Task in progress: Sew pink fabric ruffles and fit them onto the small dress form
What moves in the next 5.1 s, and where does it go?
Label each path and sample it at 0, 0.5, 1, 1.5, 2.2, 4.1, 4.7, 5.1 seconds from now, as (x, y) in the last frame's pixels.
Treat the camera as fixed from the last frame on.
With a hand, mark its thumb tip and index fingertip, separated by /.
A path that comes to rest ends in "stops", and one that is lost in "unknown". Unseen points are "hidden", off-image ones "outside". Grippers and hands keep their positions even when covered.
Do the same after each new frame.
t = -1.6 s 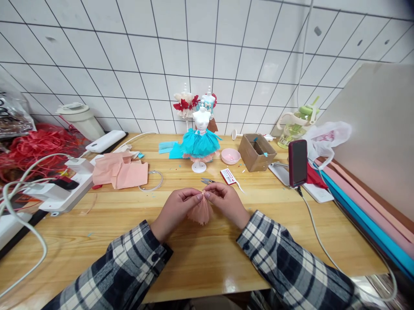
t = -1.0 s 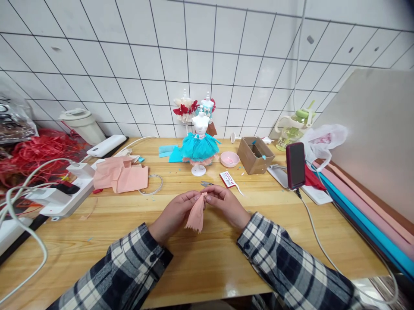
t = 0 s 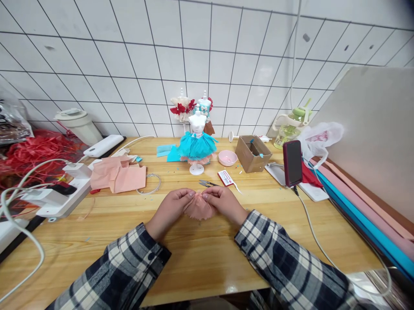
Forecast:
pink gathered fabric ruffle: (200, 208) (202, 211) (196, 203) (198, 207) (196, 206) (195, 162) stops
small dress form with turquoise skirt: (197, 142) (197, 142) (197, 142) (197, 142) (197, 142) (196, 146) (198, 151) (199, 152)
left hand: (196, 192)/(199, 198) (199, 196)/(201, 199) (193, 190)/(198, 193) (200, 195)/(200, 200) (199, 193)/(200, 199) (195, 176)/(192, 171) (195, 179)/(196, 178) (196, 179)/(196, 178)
right hand: (200, 197)/(201, 197) (205, 195)/(203, 195) (206, 194)/(201, 190) (202, 198)/(200, 192) (203, 193)/(205, 192) (208, 152)/(206, 149) (203, 150)/(204, 148) (203, 148)/(205, 147)

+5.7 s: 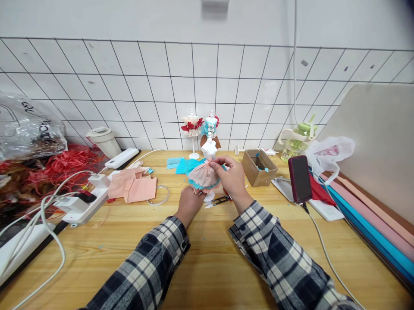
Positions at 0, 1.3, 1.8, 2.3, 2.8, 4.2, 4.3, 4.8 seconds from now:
pink gathered fabric ruffle: (204, 175) (207, 177) (209, 177) (201, 176) (203, 175) (190, 152) stops
small dress form with turquoise skirt: (208, 165) (211, 167) (213, 168) (211, 164) (210, 165) (192, 153) stops
left hand: (203, 192)/(205, 191) (206, 192)/(210, 185) (206, 193)/(210, 186) (206, 192)/(210, 185) (205, 192)/(208, 190) (198, 182)/(198, 181) stops
right hand: (211, 163)/(211, 164) (213, 164)/(223, 141) (215, 165)/(219, 145) (208, 181)/(204, 173) (209, 187)/(206, 174) (219, 188)/(216, 177) (219, 188)/(215, 179) (219, 191)/(213, 186)

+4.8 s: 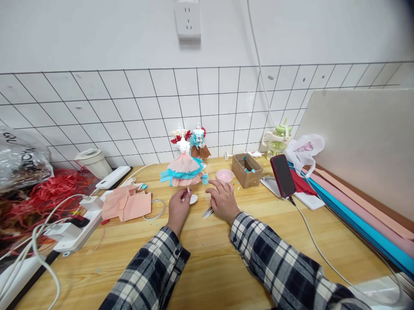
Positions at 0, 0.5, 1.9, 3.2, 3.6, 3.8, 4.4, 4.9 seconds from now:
pink gathered fabric ruffle: (183, 164) (172, 166) (185, 167) (148, 167) (145, 168) (143, 169) (138, 172) (176, 173)
small dress form with turquoise skirt: (184, 164) (178, 164) (193, 166) (161, 169) (132, 169) (132, 169) (150, 170) (182, 169)
black thread snips: (208, 213) (208, 213) (208, 213) (208, 213) (208, 213) (208, 213) (208, 213) (204, 223)
left hand: (191, 192)/(190, 191) (185, 192)/(188, 190) (190, 193)/(191, 195) (157, 193)/(158, 194) (155, 191)/(154, 191) (156, 191)/(155, 190) (162, 193)/(157, 191) (191, 189)/(187, 190)
right hand: (213, 197)/(206, 193) (214, 198)/(207, 196) (214, 199)/(209, 199) (215, 197)/(211, 198) (215, 196)/(212, 198) (216, 197)/(211, 198) (214, 200)/(210, 201) (207, 224)/(200, 224)

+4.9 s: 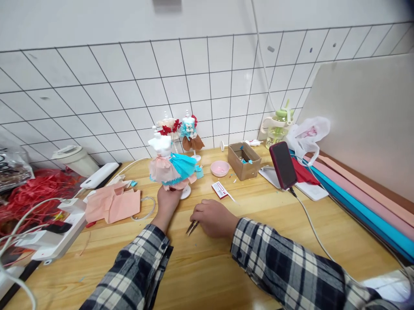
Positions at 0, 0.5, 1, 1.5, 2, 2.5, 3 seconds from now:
pink gathered fabric ruffle: (163, 169) (197, 153) (190, 156) (196, 155) (196, 155) (196, 155) (200, 154)
small dress form with turquoise skirt: (170, 164) (202, 151) (193, 152) (197, 152) stops
black thread snips: (193, 226) (194, 232) (198, 225) (200, 222) (200, 223) (196, 227) (196, 223)
left hand: (183, 185)/(179, 187) (205, 173)/(203, 173) (202, 172)/(196, 170) (164, 185)/(161, 181) unknown
right hand: (199, 223)/(193, 223) (196, 224)/(195, 225) (198, 213)/(194, 215) (202, 209)/(197, 211) (202, 209)/(197, 212) (198, 214)/(194, 214) (197, 213)/(194, 211)

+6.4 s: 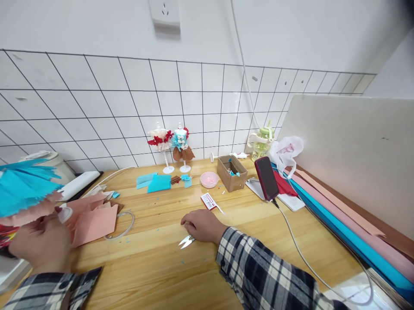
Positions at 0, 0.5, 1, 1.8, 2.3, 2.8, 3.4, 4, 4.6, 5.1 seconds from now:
pink gathered fabric ruffle: hidden (49, 176) (131, 170) (179, 164) stops
small dress form with turquoise skirt: hidden (77, 177) (145, 171) (183, 162) stops
black thread snips: (188, 240) (191, 232) (190, 226) (186, 229) (189, 223) (191, 226) (196, 213) hidden hidden (200, 210)
flat pink fabric piece: (94, 224) (94, 224) (94, 224) (94, 224) (94, 224) (103, 217) (158, 217) (173, 228) (176, 227) (156, 217)
right hand: (186, 226)/(182, 226) (192, 237)/(188, 233) (191, 229)/(186, 227) (189, 225)/(185, 226) (191, 223)/(188, 223) (193, 226)/(188, 227) (198, 213)/(195, 214) (192, 218)/(185, 217) (191, 220)/(184, 213) (199, 211)/(196, 199)

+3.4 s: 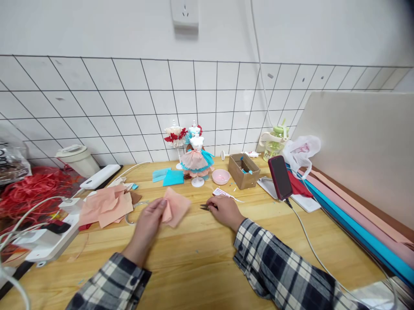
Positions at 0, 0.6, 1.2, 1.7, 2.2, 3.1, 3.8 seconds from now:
black thread snips: (207, 207) hidden hidden (213, 204) (217, 205) stops
flat pink fabric piece: (175, 207) (188, 218) (192, 217) (173, 207) (103, 198) (112, 201) (106, 203)
pile of pink fabric pieces: (106, 205) (106, 205) (106, 205) (106, 205) (108, 198) (101, 205) (94, 207)
left hand: (167, 201)/(171, 201) (190, 224)/(190, 206) (188, 212)/(190, 209) (169, 201)/(168, 201) (103, 200)/(100, 195) (111, 201)/(111, 196) (104, 202)/(104, 198)
right hand: (210, 207)/(207, 207) (205, 211)/(199, 209) (205, 212)/(198, 205) (213, 204)/(209, 192) (187, 279)/(196, 232) (152, 232)/(142, 227) (143, 218)/(139, 213)

